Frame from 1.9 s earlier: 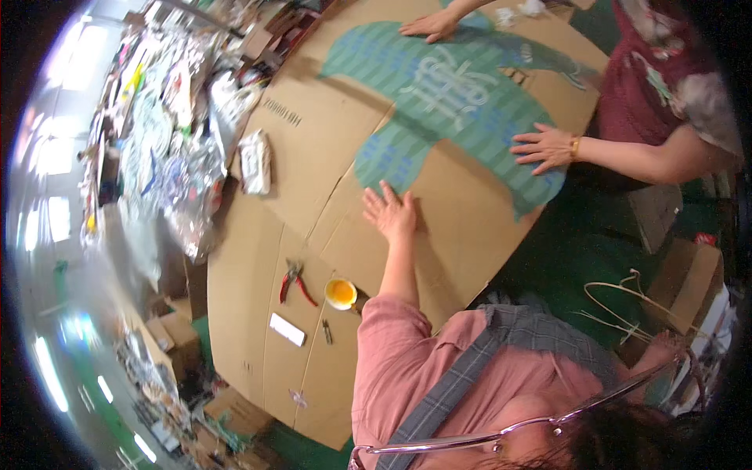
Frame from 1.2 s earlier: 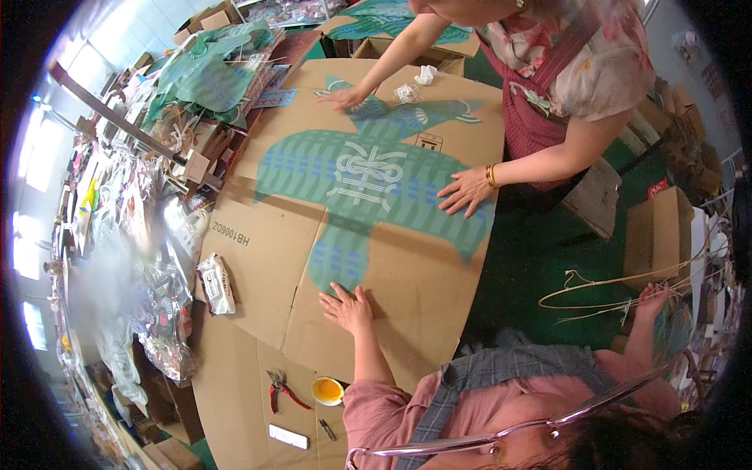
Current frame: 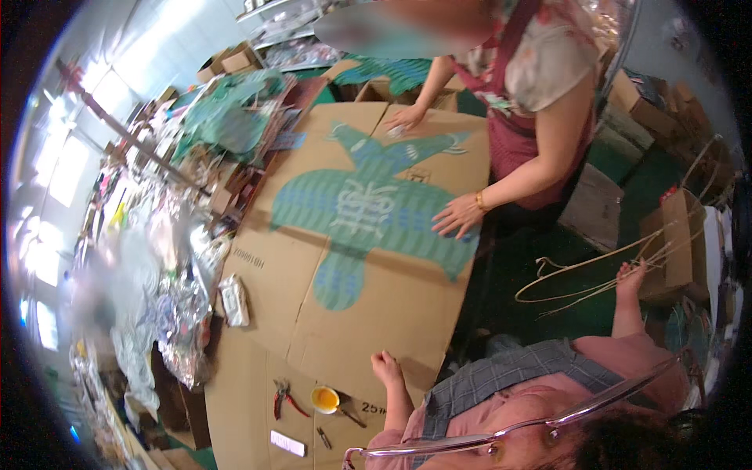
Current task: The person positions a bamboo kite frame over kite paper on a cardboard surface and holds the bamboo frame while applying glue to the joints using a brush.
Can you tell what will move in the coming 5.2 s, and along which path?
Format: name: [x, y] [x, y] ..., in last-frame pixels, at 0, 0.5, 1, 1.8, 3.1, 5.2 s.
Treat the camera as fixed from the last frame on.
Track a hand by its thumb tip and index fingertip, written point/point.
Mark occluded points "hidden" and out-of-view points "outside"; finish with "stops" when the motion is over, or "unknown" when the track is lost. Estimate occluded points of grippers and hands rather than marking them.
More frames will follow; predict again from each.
bamboo kite frame: [623, 261] [637, 261] [638, 259] [638, 265] [632, 263] [630, 260]
left hand: [384, 351]/[386, 356] [410, 360]/[409, 370] [404, 365]/[405, 375] [403, 367]/[402, 376] [402, 366]/[397, 372] [398, 371]/[397, 371]
right hand: [642, 260]/[635, 262] [651, 261]/[642, 266] [648, 270]/[640, 275] [651, 274]/[642, 277] [646, 272]/[636, 278] [647, 268]/[638, 274]

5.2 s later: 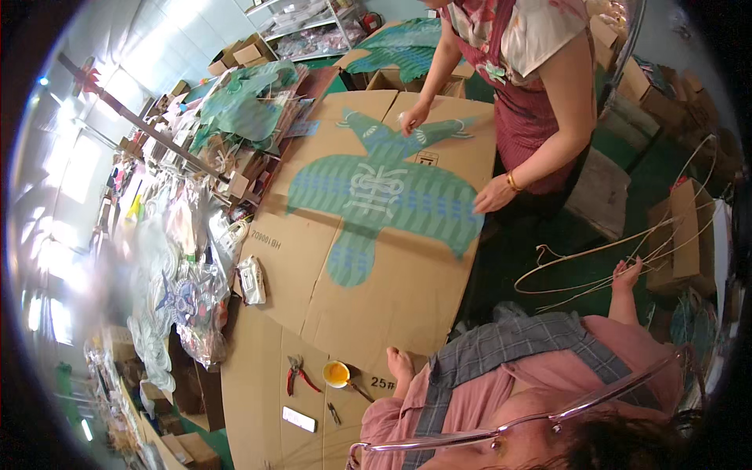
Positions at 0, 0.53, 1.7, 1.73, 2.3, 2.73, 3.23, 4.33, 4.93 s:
bamboo kite frame: [623, 249] [623, 248] [621, 251] [624, 252] [623, 254] [616, 259] [624, 237] [486, 223] [288, 322]
left hand: [398, 352]/[398, 352] [399, 354]/[398, 353] [398, 348]/[396, 353] [398, 347]/[396, 352] [398, 346]/[395, 350] [405, 346]/[400, 352] [409, 347]/[408, 354] [348, 369]/[368, 367] [269, 438]/[262, 419]
right hand: [639, 258]/[631, 264] [640, 259]/[630, 264] [637, 258]/[628, 262] [637, 259]/[629, 263] [633, 259]/[625, 265] [632, 261]/[626, 268] [657, 217]/[649, 214] [602, 161]/[622, 144] [310, 284]/[305, 235]

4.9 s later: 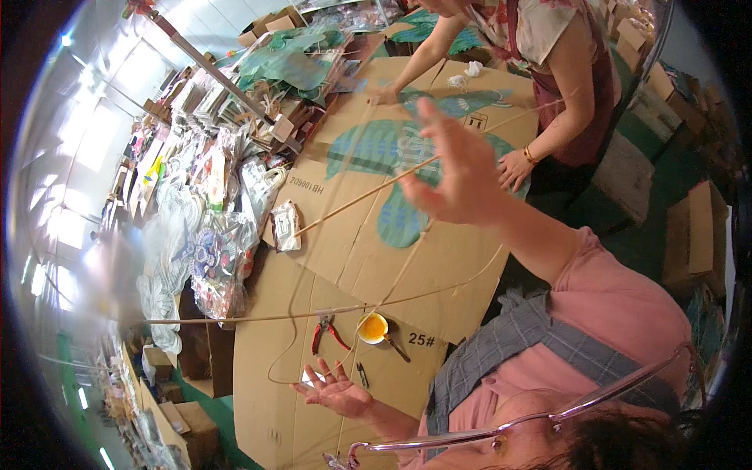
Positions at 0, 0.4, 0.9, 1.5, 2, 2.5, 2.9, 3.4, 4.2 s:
bamboo kite frame: [364, 235] [317, 289] [309, 302] [322, 260] [325, 261] [309, 266] stops
left hand: [304, 403]/[295, 382] [297, 456]/[294, 448] [303, 462]/[301, 457] [328, 434]/[325, 438] [334, 429]/[331, 431] [340, 419]/[336, 422] stops
right hand: [413, 170]/[430, 101] [292, 281]/[283, 223] [300, 283]/[287, 232] [333, 231]/[320, 189] [339, 229]/[327, 192] [348, 221]/[335, 186] [349, 220]/[336, 185] stops

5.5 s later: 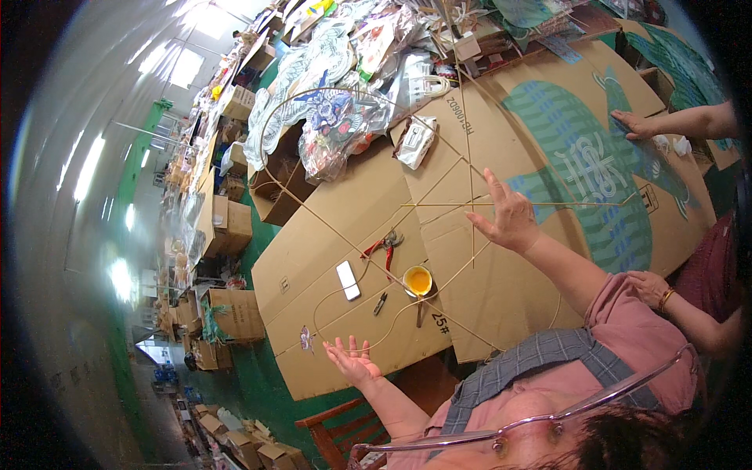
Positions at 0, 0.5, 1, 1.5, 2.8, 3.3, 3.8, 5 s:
bamboo kite frame: [399, 220] [398, 220] [399, 219] [397, 219] [435, 220] [431, 221] [440, 218] [469, 214]
right hand: [477, 216]/[492, 172] [476, 216]/[492, 172] [477, 214]/[493, 171] [476, 215]/[492, 172] [467, 226]/[492, 181] [463, 231]/[489, 190] [473, 229]/[502, 187] [492, 219]/[521, 182]

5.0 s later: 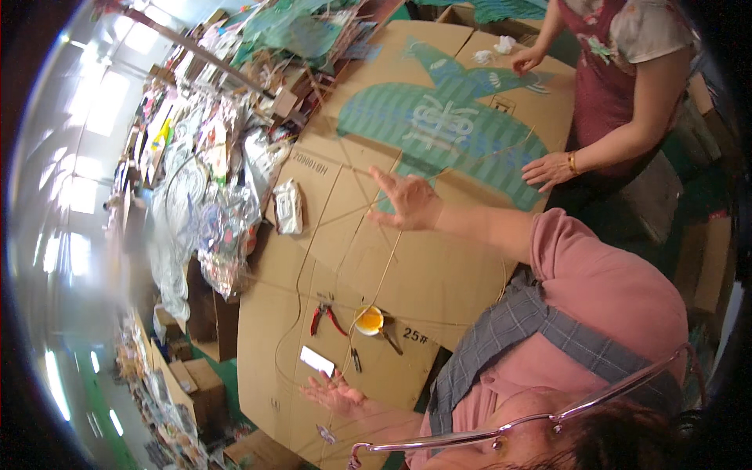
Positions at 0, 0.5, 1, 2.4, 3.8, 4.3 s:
bamboo kite frame: [358, 229] [359, 221] [381, 168] [438, 136] [442, 133] [444, 130]
left hand: [309, 394]/[305, 378] [313, 358]/[308, 352] [326, 311]/[322, 307] [396, 208]/[397, 209] [399, 215]/[397, 216] [396, 220]/[394, 219]
right hand: [376, 217]/[377, 171] [386, 179]/[388, 141] [394, 136]/[399, 103] [489, 234]/[483, 221] [462, 248]/[454, 228] [458, 251]/[448, 229]

